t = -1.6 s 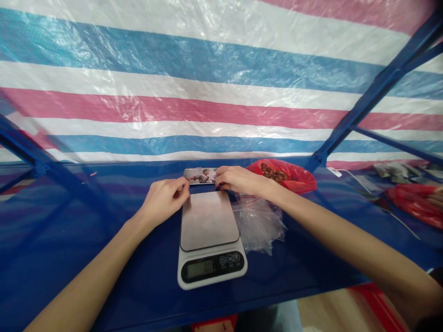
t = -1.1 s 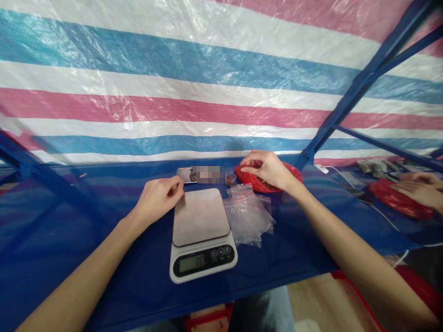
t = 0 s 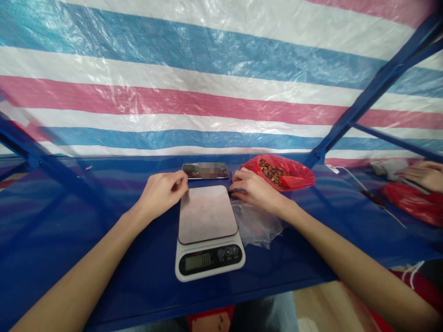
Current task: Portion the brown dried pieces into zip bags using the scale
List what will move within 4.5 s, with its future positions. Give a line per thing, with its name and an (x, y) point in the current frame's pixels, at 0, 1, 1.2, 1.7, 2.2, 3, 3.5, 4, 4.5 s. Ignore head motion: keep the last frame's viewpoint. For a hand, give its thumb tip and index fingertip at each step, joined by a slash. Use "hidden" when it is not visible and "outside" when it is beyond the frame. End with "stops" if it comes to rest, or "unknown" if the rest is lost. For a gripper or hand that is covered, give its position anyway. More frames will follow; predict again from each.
right hand: (231, 193)/(230, 196) (267, 171)/(262, 168) (266, 171)/(259, 169) (256, 157)/(254, 156) (236, 171)/(234, 173) (270, 161)/(265, 160) (271, 158)/(264, 158) (237, 171)/(230, 173) (238, 169)/(231, 171)

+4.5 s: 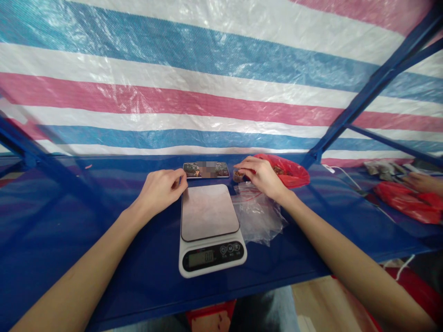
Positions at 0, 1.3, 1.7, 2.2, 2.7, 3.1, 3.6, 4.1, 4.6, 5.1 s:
right hand: (239, 168)/(232, 170) (268, 166)/(265, 166) (263, 168)/(259, 170) (265, 164)/(262, 167) (268, 162)/(266, 165) (235, 169)/(236, 170) (274, 157)/(267, 157) (240, 166)/(233, 169) (234, 162)/(234, 164) (268, 166)/(263, 166)

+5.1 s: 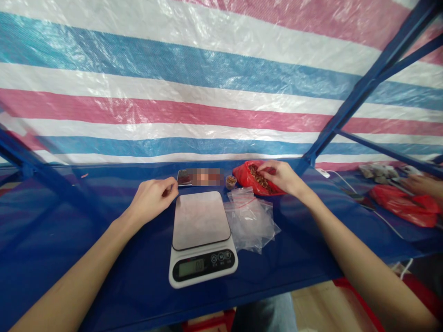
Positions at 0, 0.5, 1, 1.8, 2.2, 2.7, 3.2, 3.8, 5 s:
right hand: (261, 172)/(256, 172) (259, 177)/(256, 181) (260, 168)/(258, 170) (258, 165)/(259, 159) (226, 173)/(226, 170) (226, 174)/(228, 172) (229, 176)/(229, 171) (246, 176)/(232, 176) (258, 175)/(253, 177)

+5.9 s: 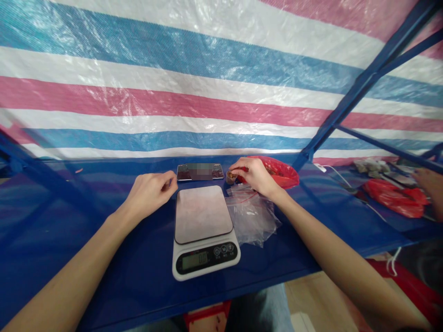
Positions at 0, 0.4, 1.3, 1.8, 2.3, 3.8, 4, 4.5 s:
small clear plastic cup: (230, 178) (230, 178) (230, 178) (230, 178) (230, 178) (232, 173) (227, 173) (208, 211)
right hand: (232, 170)/(228, 174) (230, 171)/(226, 170) (235, 172)/(231, 165) (233, 173)/(229, 170) (241, 168)/(232, 168) (228, 179)/(223, 162) (223, 176)/(220, 154) (213, 199)/(206, 172)

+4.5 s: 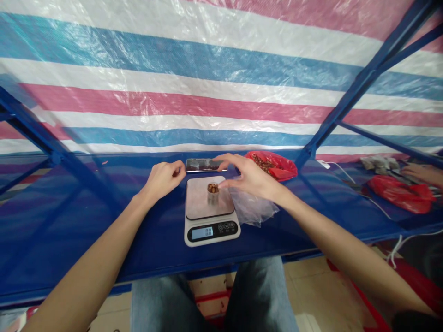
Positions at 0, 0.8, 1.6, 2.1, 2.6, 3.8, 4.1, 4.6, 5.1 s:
small clear plastic cup: (213, 194) (213, 194) (213, 194) (213, 194) (213, 194) (193, 166) (190, 162) (235, 169) hidden
clear zip bag: hidden (247, 190) (225, 160) (216, 162) (187, 172) (189, 172) (186, 169) (186, 168) (202, 176)
left hand: (182, 170)/(182, 176) (183, 171)/(183, 176) (210, 168)/(210, 152) (199, 172)/(212, 165) (191, 167)/(194, 168) (198, 173)/(194, 166) (195, 169)/(193, 167) (195, 158)/(186, 155) (219, 172)/(207, 166)
right hand: (217, 183)/(212, 162) (248, 194)/(252, 191) (239, 155)/(237, 157) (194, 204)/(193, 180) (221, 191)/(218, 173) (193, 172)/(186, 165) (195, 162)/(184, 157) (230, 172)/(237, 174) (207, 158)/(210, 168)

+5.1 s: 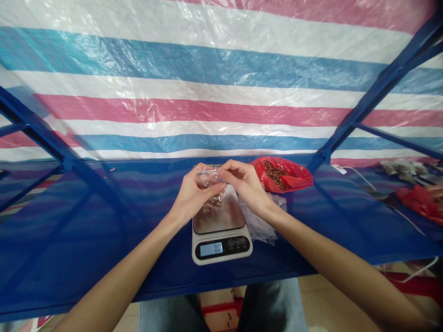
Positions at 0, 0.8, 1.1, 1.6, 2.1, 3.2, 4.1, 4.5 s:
clear zip bag: (212, 188) (218, 188) (220, 189) (220, 199) (214, 181) (156, 203) stops
left hand: (230, 185)/(216, 176) (213, 171)/(215, 181) (214, 173)/(216, 182) (227, 185)/(220, 189) (200, 163)/(201, 170) (163, 175)/(159, 179) stops
right hand: (217, 169)/(220, 179) (225, 174)/(225, 183) (227, 174)/(229, 184) (219, 182)/(223, 192) (226, 172)/(230, 181) (269, 174)/(267, 176) (245, 175)/(242, 178) (247, 175)/(243, 178)

